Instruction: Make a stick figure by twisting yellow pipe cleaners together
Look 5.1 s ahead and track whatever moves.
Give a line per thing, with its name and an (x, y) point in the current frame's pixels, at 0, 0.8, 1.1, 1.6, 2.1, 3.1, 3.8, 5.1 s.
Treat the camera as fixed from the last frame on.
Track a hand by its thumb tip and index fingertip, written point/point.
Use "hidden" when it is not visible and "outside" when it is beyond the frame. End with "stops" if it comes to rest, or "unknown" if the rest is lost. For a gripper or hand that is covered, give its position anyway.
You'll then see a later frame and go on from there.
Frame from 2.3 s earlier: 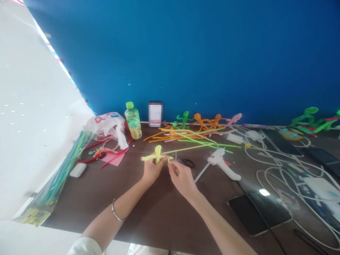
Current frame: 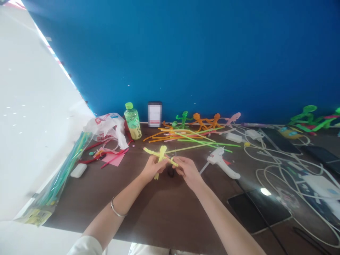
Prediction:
yellow pipe cleaner stick figure: (161, 156) (159, 156) (163, 157) (160, 156) (167, 161) (161, 155) (160, 155) (161, 158)
left hand: (168, 158)/(169, 160) (163, 155)/(163, 156) (169, 160)/(169, 163) (167, 157)/(166, 157) (173, 165)/(171, 169) (166, 157)/(165, 158) (165, 155)/(165, 157) (167, 158)/(167, 163)
right hand: (173, 157)/(173, 164) (167, 165)/(165, 168) (175, 159)/(171, 159) (166, 164)/(165, 170) (176, 158)/(175, 160) (174, 163)/(169, 161) (175, 160)/(170, 158) (175, 160)/(170, 157)

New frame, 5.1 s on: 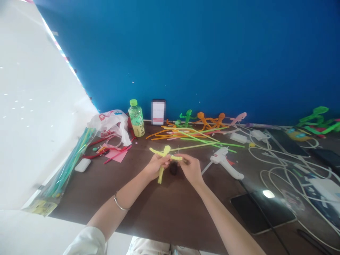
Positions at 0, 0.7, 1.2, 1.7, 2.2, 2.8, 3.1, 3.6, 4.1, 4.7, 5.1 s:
yellow pipe cleaner stick figure: (164, 156) (166, 155) (165, 153) (165, 152) (173, 156) (169, 154) (167, 152) (167, 153) (173, 155) (172, 159) (172, 158)
right hand: (178, 158)/(174, 155) (177, 159)/(174, 161) (173, 159)/(171, 161) (171, 162)/(167, 166) (179, 157)/(178, 157) (172, 160)/(172, 169) (172, 161)/(171, 166) (171, 166)/(168, 167) (180, 154)/(178, 157) (175, 159)/(176, 160) (175, 160)/(173, 166)

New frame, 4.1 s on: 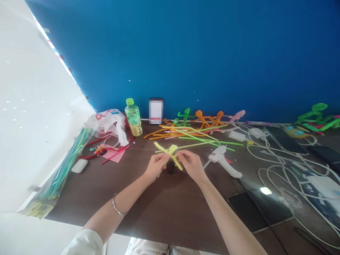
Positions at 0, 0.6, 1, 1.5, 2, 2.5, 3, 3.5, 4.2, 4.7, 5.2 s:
right hand: (178, 154)/(176, 156) (173, 159)/(174, 160) (173, 159)/(171, 166) (177, 158)/(173, 158) (176, 159)/(174, 161) (173, 159)/(173, 161) (177, 163)/(169, 159) (175, 159)/(173, 160) (177, 156)/(178, 164) (176, 163)/(171, 161) (174, 160)/(171, 158)

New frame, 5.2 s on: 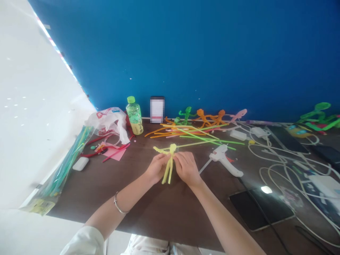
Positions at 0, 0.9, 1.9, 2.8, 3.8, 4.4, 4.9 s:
yellow pipe cleaner stick figure: (172, 155) (165, 151) (172, 153) (152, 137) (158, 142) (157, 142) (160, 146)
long yellow pipe cleaner: (190, 145) (190, 145) (190, 145) (189, 145) (187, 155) (187, 157) (182, 156)
left hand: (171, 154)/(171, 156) (165, 149)/(165, 150) (162, 146)/(165, 148) (153, 141)/(154, 147) unknown
right hand: (175, 158)/(172, 157) (178, 152)/(175, 151) (184, 149)/(184, 147) (179, 148)/(172, 144) (167, 148)/(165, 146) (166, 152)/(163, 149) (171, 147)/(170, 148)

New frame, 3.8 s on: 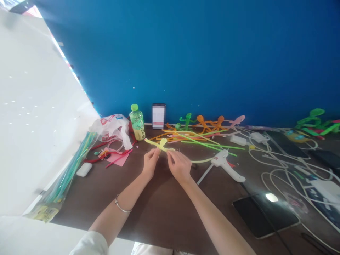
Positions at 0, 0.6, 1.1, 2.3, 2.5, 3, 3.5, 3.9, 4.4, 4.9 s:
yellow pipe cleaner stick figure: (160, 147) (160, 148) (163, 152) (162, 150) (162, 150) (163, 150) (179, 168) (161, 149) (167, 152) (180, 170)
long yellow pipe cleaner: (189, 161) (189, 162) (184, 162) (181, 123) (202, 136) (192, 164) (184, 132) (184, 137) (195, 163) (188, 148)
right hand: (170, 154)/(167, 152) (168, 158)/(165, 154) (173, 152)/(172, 153) (166, 150)/(163, 152) (169, 154)/(167, 156) (175, 158)/(173, 160) (174, 152)/(173, 154) (170, 162)/(166, 162) (178, 158)/(176, 159) (176, 154)/(174, 156)

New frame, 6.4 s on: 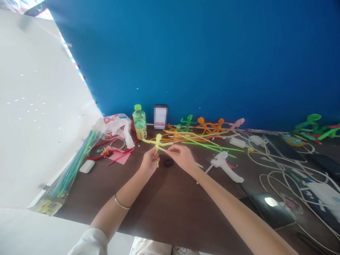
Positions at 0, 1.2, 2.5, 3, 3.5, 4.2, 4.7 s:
yellow pipe cleaner stick figure: (157, 144) (168, 151) (169, 149) (171, 155) (171, 152) (168, 150) (169, 153)
long yellow pipe cleaner: (181, 157) (186, 163) (191, 170) (184, 168) (189, 174) (192, 170) (179, 162)
left hand: (158, 147)/(155, 150) (165, 154)/(166, 155) (170, 156)/(169, 157) (170, 162)/(166, 164) (171, 160)/(171, 158) (169, 153)/(170, 157) (168, 159)/(163, 162)
right hand: (168, 151)/(167, 154) (168, 155)/(166, 152) (172, 153)/(170, 153) (171, 158)/(170, 160) (173, 154)/(170, 153) (173, 154)/(170, 153) (171, 156)/(166, 159)

